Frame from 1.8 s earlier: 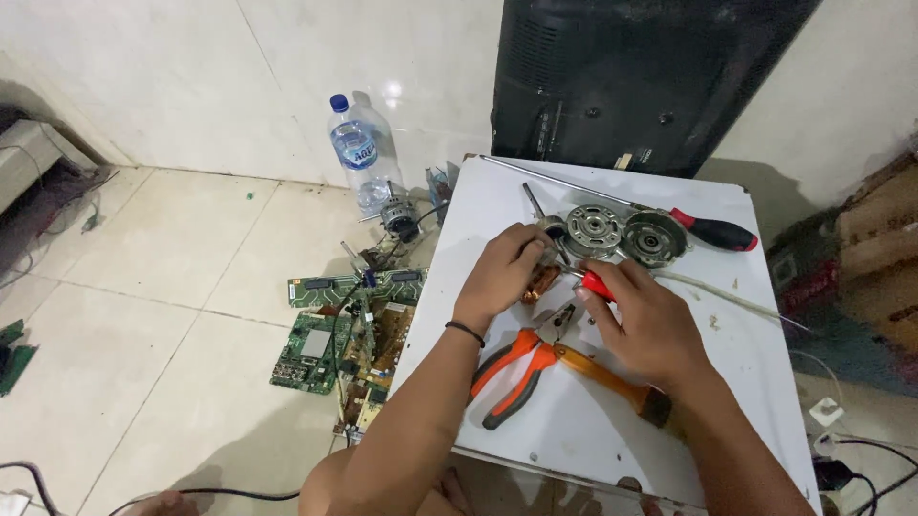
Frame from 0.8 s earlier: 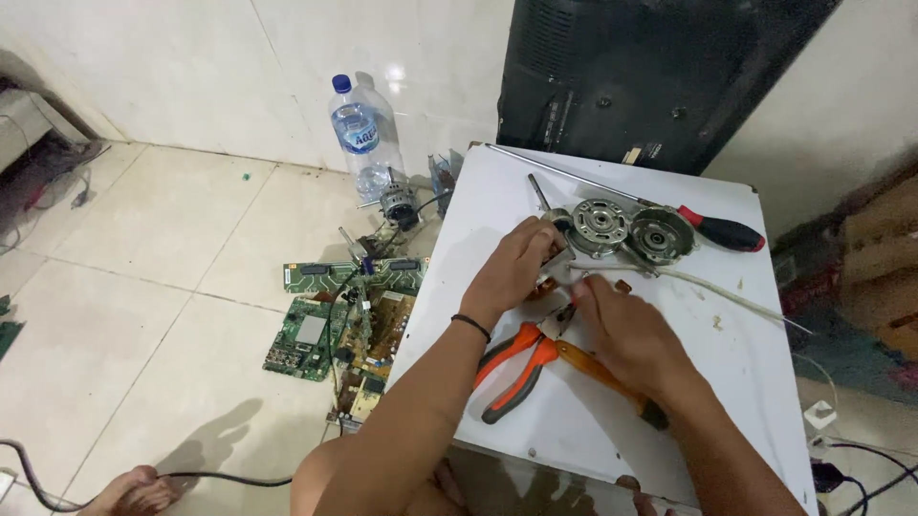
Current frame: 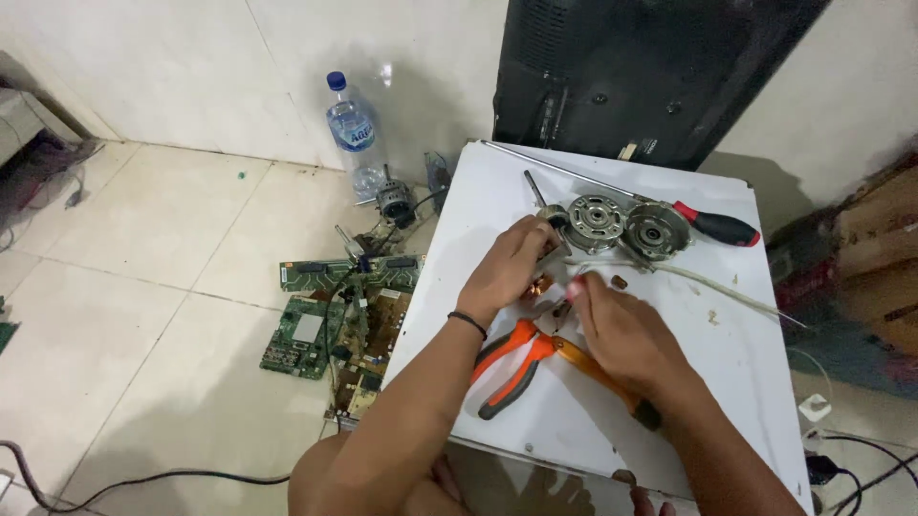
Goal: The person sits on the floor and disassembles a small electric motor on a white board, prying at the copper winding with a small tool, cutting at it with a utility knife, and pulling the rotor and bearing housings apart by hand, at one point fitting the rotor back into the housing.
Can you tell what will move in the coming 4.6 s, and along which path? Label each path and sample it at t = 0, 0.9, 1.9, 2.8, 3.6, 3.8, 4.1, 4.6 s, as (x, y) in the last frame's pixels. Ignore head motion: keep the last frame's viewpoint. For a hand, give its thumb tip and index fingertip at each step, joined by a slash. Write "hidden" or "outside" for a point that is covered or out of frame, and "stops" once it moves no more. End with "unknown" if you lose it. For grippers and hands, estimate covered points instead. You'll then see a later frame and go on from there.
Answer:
red utility knife: (579, 291) (583, 287) (612, 264) (610, 278) (588, 267) (587, 268) (582, 282) (590, 270)
left hand: (542, 229)/(554, 245) (544, 226)/(554, 248) (546, 225)/(549, 223) (566, 324)/(566, 248) (557, 322)/(570, 255) (556, 324)/(571, 261) (554, 321)/(568, 257) (554, 321)/(567, 255)
right hand: (578, 285)/(590, 291) (582, 282)/(592, 289) (606, 268)/(615, 275) (601, 276)/(605, 263) (583, 269)/(597, 278) (582, 271)/(602, 269) (581, 275)/(597, 273) (578, 278)/(599, 273)

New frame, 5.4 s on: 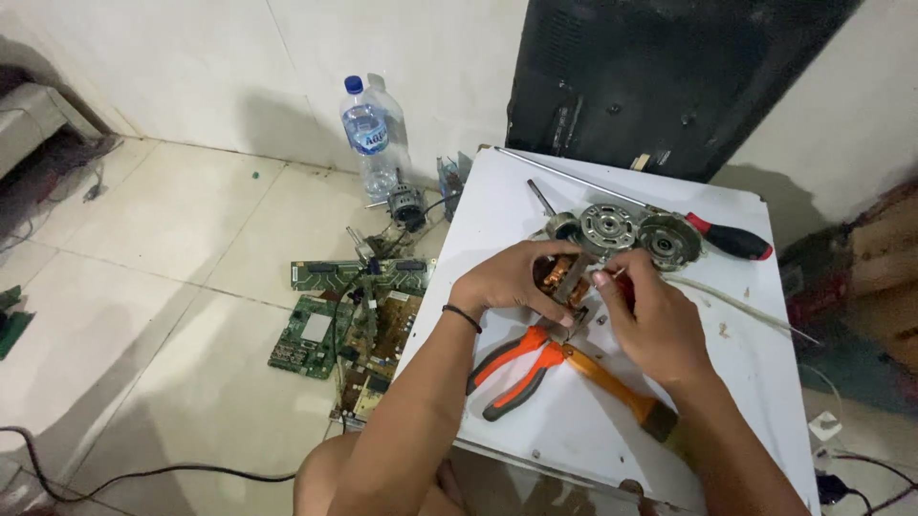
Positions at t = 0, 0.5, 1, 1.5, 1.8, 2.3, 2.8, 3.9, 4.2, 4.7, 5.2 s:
red utility knife: (622, 287) (620, 288) (613, 293) (611, 287) (615, 294) (653, 279) (624, 294) (613, 305) (626, 284) (664, 285) (621, 300)
right hand: (599, 281)/(617, 272) (588, 280)/(609, 282) (589, 282)/(608, 289) (587, 288)/(606, 292) (590, 287)/(610, 294) (621, 267)/(643, 277) (592, 281)/(615, 281) (602, 287)/(614, 281) (600, 276)/(620, 277) (633, 271)/(647, 276) (592, 286)/(613, 289)

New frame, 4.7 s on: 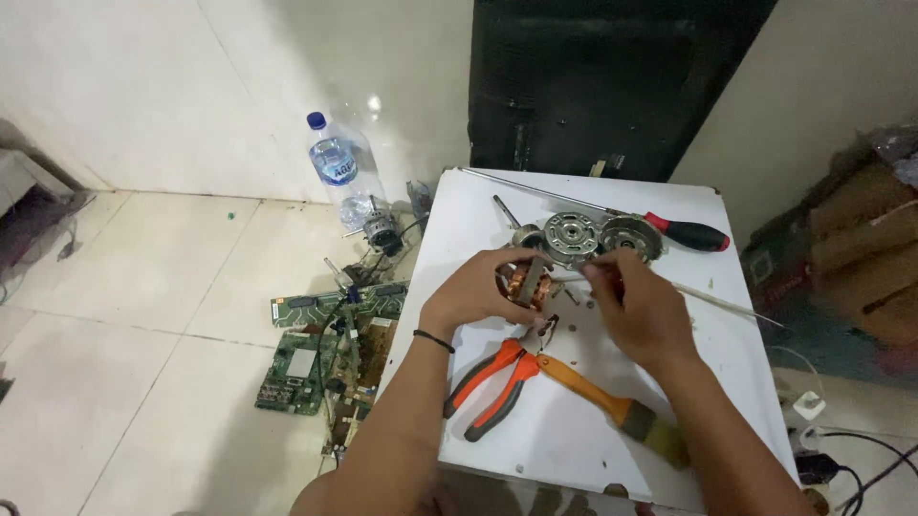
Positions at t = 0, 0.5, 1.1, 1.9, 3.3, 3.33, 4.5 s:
copper-wound motor stator: (528, 284) (533, 293) (536, 293) (536, 293) (538, 255) (542, 258) (677, 228)
red utility knife: (612, 284) (573, 303) (568, 307) (570, 307) (676, 340) stops
left hand: (536, 328)/(544, 264) (528, 333)/(545, 272) (532, 336)/(549, 270) (533, 337)/(550, 270) (562, 292)/(546, 219) (564, 297)/(547, 221) (598, 265)/(588, 196)
right hand: (587, 274)/(603, 277) (551, 292)/(572, 293) (549, 291)/(572, 298) (550, 295)/(570, 302) (543, 315)/(570, 245) (542, 314)/(572, 239) (718, 212)/(671, 217)

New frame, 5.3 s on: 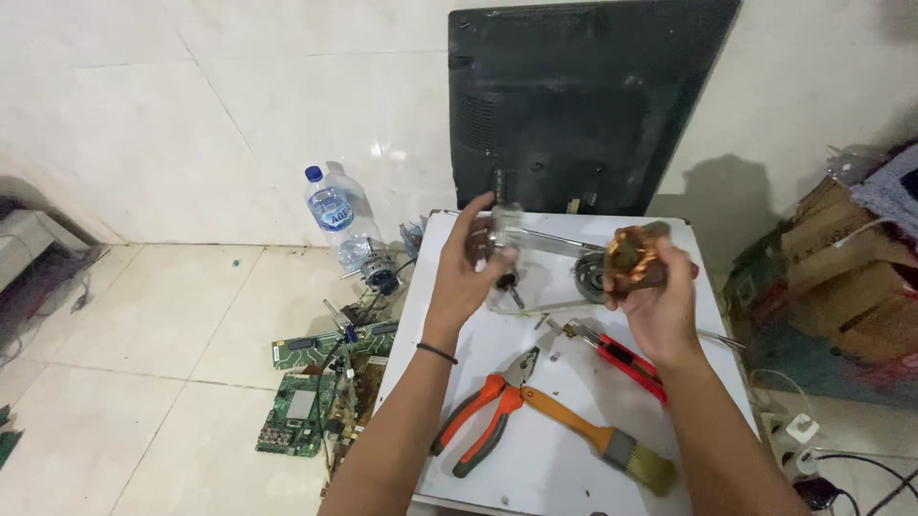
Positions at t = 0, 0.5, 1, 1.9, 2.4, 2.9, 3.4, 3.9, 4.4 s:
copper-wound motor stator: (635, 258) (499, 325) (482, 327) stops
silver motor housing with post: (502, 235) (435, 251) (456, 255) (464, 264) (474, 267) (449, 260) (463, 265) (473, 265) (488, 261)
rotor with steel shaft: (506, 281) (506, 281) (506, 281) (497, 275) (510, 274) (568, 254) (530, 271) (510, 274) (498, 270)
left hand: (525, 260)/(495, 198) (413, 243)/(432, 237) (434, 239)/(458, 255) (448, 243)/(463, 243) (457, 247)/(472, 250) (417, 240)/(444, 234) (431, 240)/(464, 255) (456, 247)/(469, 243) (489, 262)/(493, 228)
right hand: (666, 240)/(622, 239) (484, 354)/(496, 295) (465, 355)/(479, 296) (512, 299)/(515, 291) (529, 296)/(529, 279) (604, 261)/(599, 256) (570, 272)/(565, 264) (553, 287)/(546, 270) (533, 291)/(533, 277)

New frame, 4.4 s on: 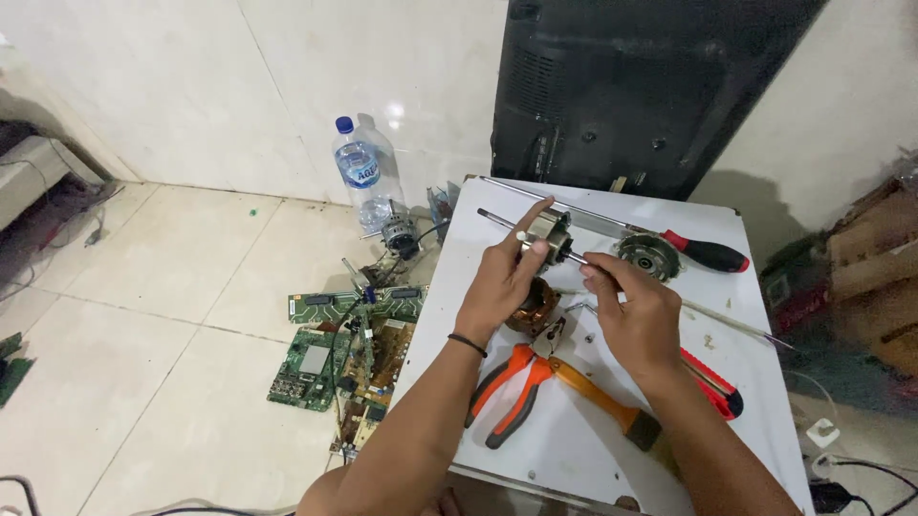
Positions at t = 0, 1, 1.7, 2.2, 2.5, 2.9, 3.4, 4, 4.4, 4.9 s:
copper-wound motor stator: (534, 305) (534, 305) (524, 302) (571, 270) (590, 255) (567, 266) (558, 272) (568, 271) (574, 275) (569, 280)
silver motor housing with post: (545, 235) (492, 226) (489, 226) (488, 227) (512, 237) (539, 249) (535, 258) (542, 256) (548, 259) (550, 259)
rotor with steel shaft: (556, 245) (504, 230) (501, 229) (495, 227) (522, 241) (548, 258) (548, 265) (552, 265) stops
left hand: (544, 236)/(547, 200) (512, 222)/(497, 192) (495, 215)/(487, 195) (472, 209)/(482, 196) (484, 211)/(513, 206) (535, 235)/(559, 225) (532, 235)/(562, 231) (553, 250)/(564, 230) (567, 262)/(566, 230) (553, 248)/(566, 235)
right hand: (585, 271)/(587, 256) (595, 269)/(616, 261) (511, 336)/(534, 268) (553, 298)/(590, 248) (566, 286)/(617, 231) (549, 301)/(592, 235) (554, 309)/(569, 241) (546, 306)/(586, 241) (547, 319)/(587, 233) (552, 316)/(590, 236)

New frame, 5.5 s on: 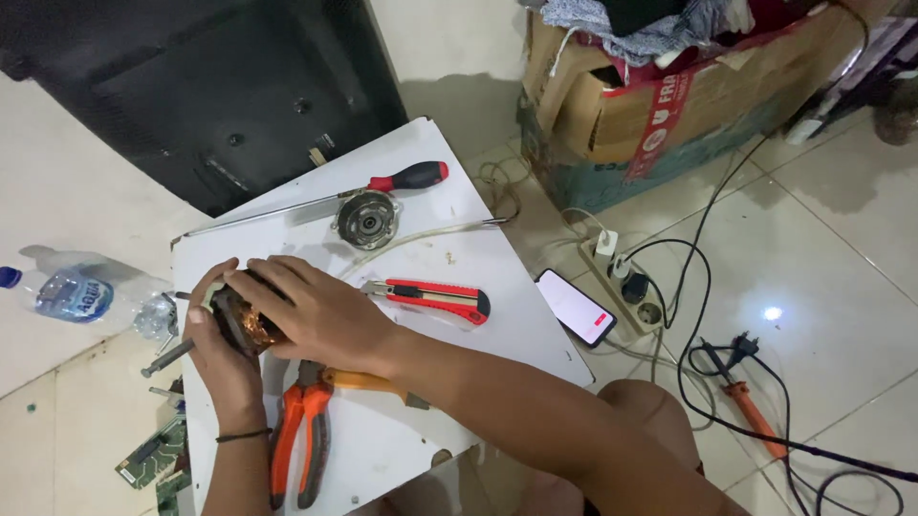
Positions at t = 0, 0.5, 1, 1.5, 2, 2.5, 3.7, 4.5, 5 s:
copper-wound motor stator: (247, 318) (272, 319) (276, 323) (275, 315) (263, 307) (245, 315) (225, 302) (171, 305) (178, 304)
silver motor housing with post: (218, 308) (241, 312) (243, 321) (245, 314) (223, 311) (209, 316) (196, 311) (148, 321) (157, 318)
dark metal motor end cap: (367, 221) (367, 221) (367, 221) (367, 221) (367, 221) (367, 221) (367, 221) (360, 223) (301, 241)
rotor with steel shaft: (232, 308) (253, 310) (257, 321) (259, 318) (239, 318) (225, 320) (211, 308) (165, 317) (172, 314)
left hand: (185, 306)/(228, 268) (202, 308)/(250, 267) (196, 313)/(262, 268) (227, 304)/(268, 265) (243, 311)/(230, 267) (190, 310)/(223, 270) (232, 299)/(196, 270) (189, 292)/(137, 281) (201, 293)/(147, 276)
right hand: (275, 358)/(230, 278) (293, 356)/(254, 275) (307, 356)/(255, 290) (287, 356)/(251, 272) (282, 351)/(242, 263) (270, 348)/(224, 276) (266, 316)/(248, 287) (346, 259)/(368, 206) (312, 282)/(283, 215)

